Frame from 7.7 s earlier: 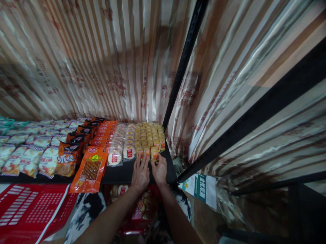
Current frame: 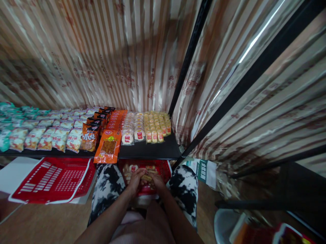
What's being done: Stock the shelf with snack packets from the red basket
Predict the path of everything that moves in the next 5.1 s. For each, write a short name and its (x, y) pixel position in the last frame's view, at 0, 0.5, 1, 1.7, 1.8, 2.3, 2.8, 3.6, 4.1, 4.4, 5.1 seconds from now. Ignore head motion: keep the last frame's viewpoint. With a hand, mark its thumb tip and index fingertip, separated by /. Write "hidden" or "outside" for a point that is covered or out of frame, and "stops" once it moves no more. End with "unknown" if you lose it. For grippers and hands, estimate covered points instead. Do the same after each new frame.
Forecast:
small yellow snack packet with red label: (147, 178) (148, 174) (149, 170) (154, 163) (156, 163) (165, 154) (170, 146) (170, 137) (169, 134) stops
left hand: (144, 172)/(145, 170) (146, 173)/(147, 169) (150, 169)/(148, 167) (154, 159)/(152, 162) (155, 158)/(153, 162) (163, 153)/(164, 152) (163, 150)/(166, 148) (162, 148)/(165, 140) stops

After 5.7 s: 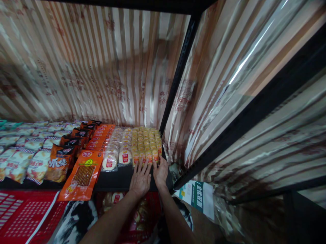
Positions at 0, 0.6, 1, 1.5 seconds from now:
left hand: (150, 175)/(152, 164) (150, 176)/(152, 164) (149, 175)/(151, 164) (148, 183)/(150, 171)
right hand: (155, 161)/(158, 155) (155, 161)/(158, 155) (157, 162)/(159, 156) (153, 186)/(152, 179)

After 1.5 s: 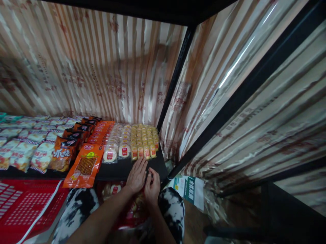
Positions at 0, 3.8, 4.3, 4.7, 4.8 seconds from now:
left hand: (146, 173)/(148, 163) (126, 196)/(127, 189) (124, 197)/(125, 190) stops

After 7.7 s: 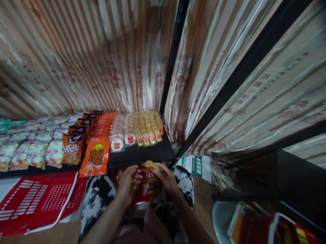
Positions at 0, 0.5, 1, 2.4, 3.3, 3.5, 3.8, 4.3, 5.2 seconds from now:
small yellow snack packet with red label: (150, 165) (151, 167) (153, 165) (159, 154) (164, 145) (165, 145) (165, 145) (166, 143) (166, 133)
left hand: (136, 168)/(138, 166) (143, 164)/(146, 168) (152, 169)/(150, 168) (160, 157)/(159, 156) (160, 151)/(163, 148) (158, 149)/(162, 147) (156, 145)/(161, 137) stops
right hand: (155, 171)/(154, 165) (156, 171)/(154, 164) (157, 166)/(155, 162) (161, 155)/(161, 150) (162, 147)/(166, 143) (162, 146)/(167, 143) (162, 146)/(167, 142) (164, 145)/(169, 140) (165, 136)/(170, 131)

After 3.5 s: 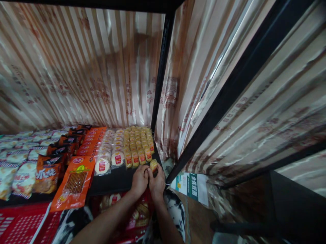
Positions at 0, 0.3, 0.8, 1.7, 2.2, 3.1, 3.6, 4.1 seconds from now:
small yellow snack packet with red label: (154, 166) (154, 166) (155, 164) (155, 152) (154, 151) stops
left hand: (146, 171)/(151, 168) (144, 166)/(150, 157) stops
right hand: (151, 168)/(156, 163) (150, 168)/(157, 162) (152, 167)/(158, 160) (154, 157)/(160, 150) (154, 155)/(157, 151) (153, 161)/(152, 153) stops

